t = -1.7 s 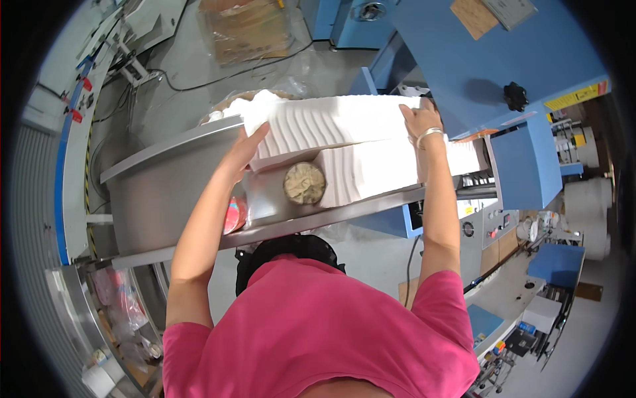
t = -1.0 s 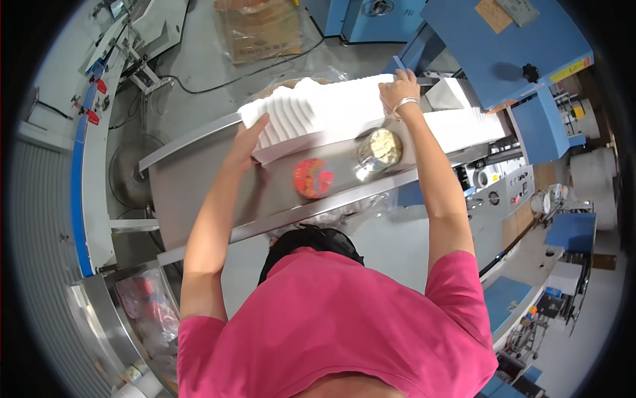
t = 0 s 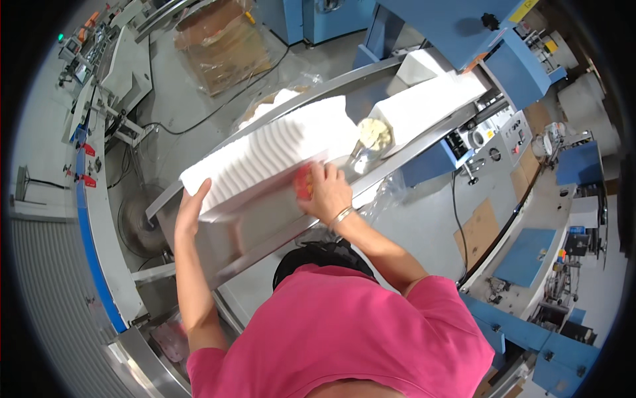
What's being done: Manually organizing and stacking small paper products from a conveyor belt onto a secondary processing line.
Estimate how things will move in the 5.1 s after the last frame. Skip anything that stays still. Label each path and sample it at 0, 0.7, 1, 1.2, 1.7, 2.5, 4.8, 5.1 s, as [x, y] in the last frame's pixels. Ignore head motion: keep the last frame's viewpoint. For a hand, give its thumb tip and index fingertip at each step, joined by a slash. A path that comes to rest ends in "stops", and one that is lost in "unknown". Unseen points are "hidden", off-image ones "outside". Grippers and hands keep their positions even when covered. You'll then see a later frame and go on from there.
long row of white napkins: [270, 154] [263, 160] [265, 161] [251, 170] [248, 197] [195, 211] [148, 384] [150, 384]
red can: [307, 182] [391, 77] [396, 77] [396, 77] [396, 77] [396, 77] hidden hidden
small white napkin stack: hidden hidden hidden hidden hidden hidden [119, 349] [113, 296]
left hand: [209, 181]/[198, 174] [198, 193]/[189, 190] [200, 186]/[193, 185] [201, 186]/[194, 181] [193, 217]/[191, 203] [164, 252]/[155, 232] [137, 350]/[132, 354] [139, 353]/[134, 356]
right hand: [303, 203]/[313, 167] [380, 72]/[389, 62] [325, 117]/[348, 123] [304, 135]/[328, 138] [310, 161]/[313, 164] [250, 182]/[244, 152] [130, 336]/[129, 339] [110, 292]/[108, 282]

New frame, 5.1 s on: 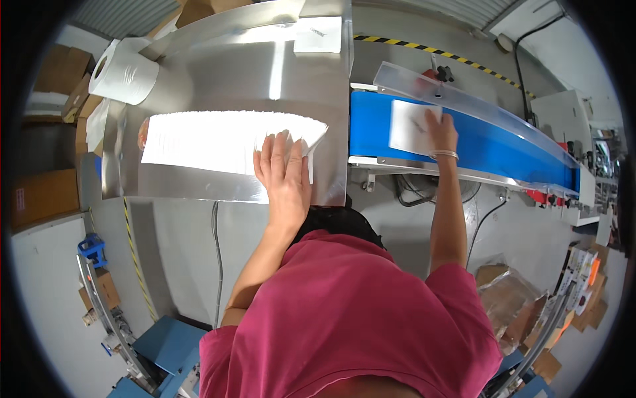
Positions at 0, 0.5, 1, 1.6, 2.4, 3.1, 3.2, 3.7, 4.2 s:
long row of white napkins: [229, 142] [225, 142] [218, 142] [219, 141] [208, 141] [205, 141] [206, 140] [208, 141] [200, 140]
small white napkin stack: [414, 127] [483, 142] [483, 142] [483, 142] hidden hidden hidden hidden hidden
small white napkin stack: hidden [338, 145] [549, 163] [549, 163] [549, 163] [549, 163] [549, 163] [549, 163] hidden
small white napkin stack: hidden hidden [309, 139] [539, 158] stops
small white napkin stack: hidden hidden hidden [300, 133] [491, 140] stops
small white napkin stack: hidden hidden hidden hidden [294, 135] [404, 117] stops
small white napkin stack: hidden hidden hidden hidden hidden [181, 140] [234, 139] [333, 127] [465, 133]
left hand: [301, 162]/[298, 142] [294, 159]/[292, 141] [293, 159]/[294, 147] [285, 157]/[284, 145] [275, 155]/[275, 143] [268, 154]/[267, 142] [270, 156]/[268, 144] [257, 155]/[256, 139] [261, 155]/[262, 143]
right hand: [422, 113]/[435, 117] [344, 129]/[348, 120] [339, 144]/[340, 114] [385, 123]/[396, 102] [332, 140]/[336, 105] [331, 135]/[335, 103] [301, 148]/[298, 120] [362, 109]/[373, 117] [331, 132]/[336, 105]

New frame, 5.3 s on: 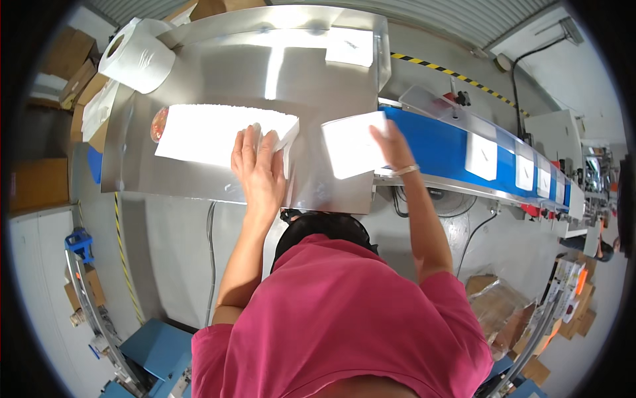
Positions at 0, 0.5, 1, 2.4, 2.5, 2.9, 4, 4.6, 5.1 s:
long row of white napkins: [225, 135] [219, 134] [221, 135] [211, 133] [211, 131] [212, 131] [206, 131] stops
small white napkin stack: [356, 144] [552, 183] [552, 183] [552, 183] [552, 183] hidden hidden hidden hidden
small white napkin stack: hidden [281, 133] [403, 137] [531, 171] [531, 171] [531, 171] hidden hidden hidden
small white napkin stack: hidden hidden hidden [247, 123] [252, 128] [381, 130] [521, 176] stops
small white napkin stack: hidden hidden hidden hidden hidden hidden [247, 141] [499, 170] [499, 170]
small white napkin stack: hidden hidden hidden hidden hidden hidden hidden [198, 137] [366, 129]
left hand: [278, 154]/[271, 132] [277, 156]/[280, 140] [269, 153]/[266, 136] [260, 153]/[262, 141] [266, 154]/[261, 138] [253, 148]/[247, 132] [255, 149]/[248, 136] [244, 148]/[245, 138] [236, 147]/[234, 132]
right hand: [369, 135]/[371, 130] [329, 145]/[331, 114] [417, 128]/[426, 130] [294, 144]/[294, 116] [291, 143]/[287, 117] [402, 129]/[410, 130] [297, 132]/[298, 119] [329, 135]/[335, 109] [392, 122]/[401, 124]

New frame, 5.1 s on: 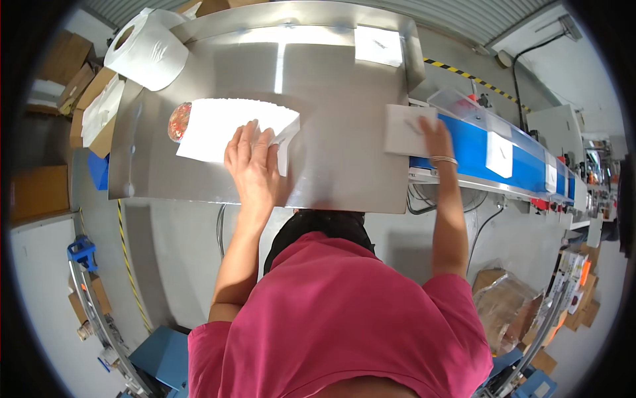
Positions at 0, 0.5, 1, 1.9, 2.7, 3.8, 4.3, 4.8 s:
long row of white napkins: [237, 131] [234, 127] [231, 129] [227, 130] [224, 130] [222, 128] stops
small white napkin stack: [409, 130] [555, 180] [555, 180] [555, 180] [555, 180] hidden hidden hidden
small white napkin stack: hidden [306, 130] [438, 134] [524, 166] [524, 166] [524, 166] hidden hidden
small white napkin stack: hidden hidden hidden [436, 134] [538, 168] stops
small white napkin stack: hidden hidden hidden hidden [376, 128] [537, 167] stops
small white napkin stack: hidden hidden hidden hidden hidden [391, 130] [547, 176] [547, 176]
small white napkin stack: hidden hidden hidden hidden hidden hidden [238, 126] [368, 122]
left hand: [272, 148]/[269, 131] [275, 150]/[273, 134] [263, 149]/[262, 133] [252, 147]/[252, 129] [243, 143]/[239, 127] [233, 145]/[230, 124] [236, 146]/[238, 133] [225, 142]/[222, 124]
right hand: [418, 122]/[425, 123] [303, 141]/[302, 115] [440, 126]/[458, 121] [445, 124]/[466, 121] [393, 111]/[402, 113] [413, 117]/[418, 117] [295, 136]/[292, 106] [393, 119]/[392, 110]

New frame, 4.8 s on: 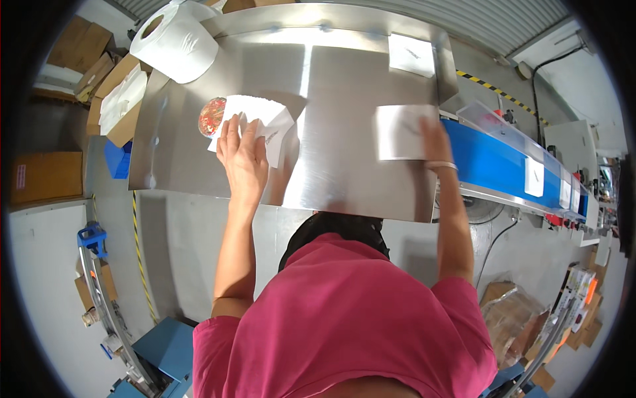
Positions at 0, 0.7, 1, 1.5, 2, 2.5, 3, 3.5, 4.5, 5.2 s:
long row of white napkins: [252, 125] [238, 127] [258, 126] [235, 128] [228, 135] [411, 146] [521, 187] [512, 179] [513, 173] [498, 169]
small white napkin stack: [404, 132] [515, 170] [515, 170] [515, 170] [515, 170] [515, 170] hidden hidden hidden hidden
small white napkin stack: hidden [272, 136] [344, 128] [472, 150] [590, 209] [590, 209] [590, 209] [590, 209] hidden hidden
small white napkin stack: hidden hidden hidden hidden [277, 134] [420, 149] [513, 165] [552, 185] stops
small white napkin stack: hidden hidden hidden hidden hidden hidden hidden [483, 177] [589, 205] [589, 205]
left hand: [258, 140]/[257, 122] [264, 142]/[264, 131] [252, 137]/[244, 116] [253, 141]/[253, 125] [257, 141]/[235, 114] [290, 139]/[282, 117] [383, 173]/[385, 149] [382, 178]/[392, 161] [374, 170]/[384, 155] [373, 184]/[389, 157]
right hand: [420, 129]/[420, 120] [291, 133]/[288, 110] [351, 103]/[356, 108] [449, 128]/[469, 120] [288, 121]/[288, 106] [417, 129]/[424, 132] [507, 152]/[520, 151] [415, 171]/[415, 141] [417, 163]/[418, 134] [402, 173]/[400, 148]

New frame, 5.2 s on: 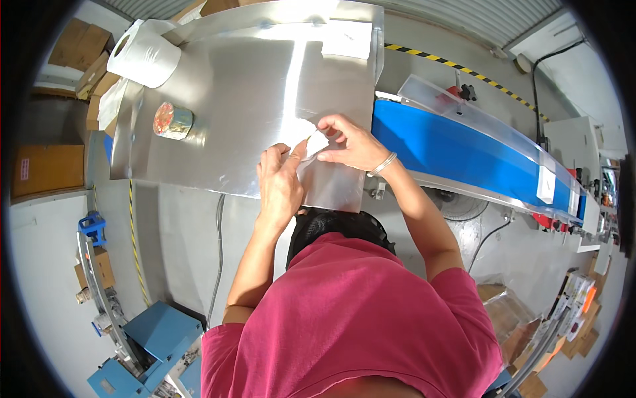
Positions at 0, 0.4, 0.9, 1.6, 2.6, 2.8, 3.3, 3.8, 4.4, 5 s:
long row of white napkins: [296, 136] [320, 137] [361, 155] [498, 190] [562, 224] [562, 224] [562, 224] hidden hidden hidden
small white napkin stack: [315, 145] [330, 153] [458, 143] [577, 226] [577, 226] [577, 226] hidden hidden hidden hidden
left hand: [289, 172]/[303, 144] [298, 172]/[308, 146] [269, 164]/[281, 149] [393, 144]/[403, 133] [365, 168]/[368, 166] [372, 174]/[373, 173] [384, 163]/[384, 157] [377, 291]/[383, 289] [342, 377]/[345, 377] [336, 383]/[338, 376]
right hand: [322, 159]/[321, 135] [329, 160]/[326, 139] [466, 131]/[474, 131] [434, 146]/[421, 139] [368, 229]/[374, 228] [347, 236]/[348, 235] [313, 262]/[313, 261] [280, 294]/[279, 291] [261, 353]/[262, 353] [139, 377]/[137, 373]

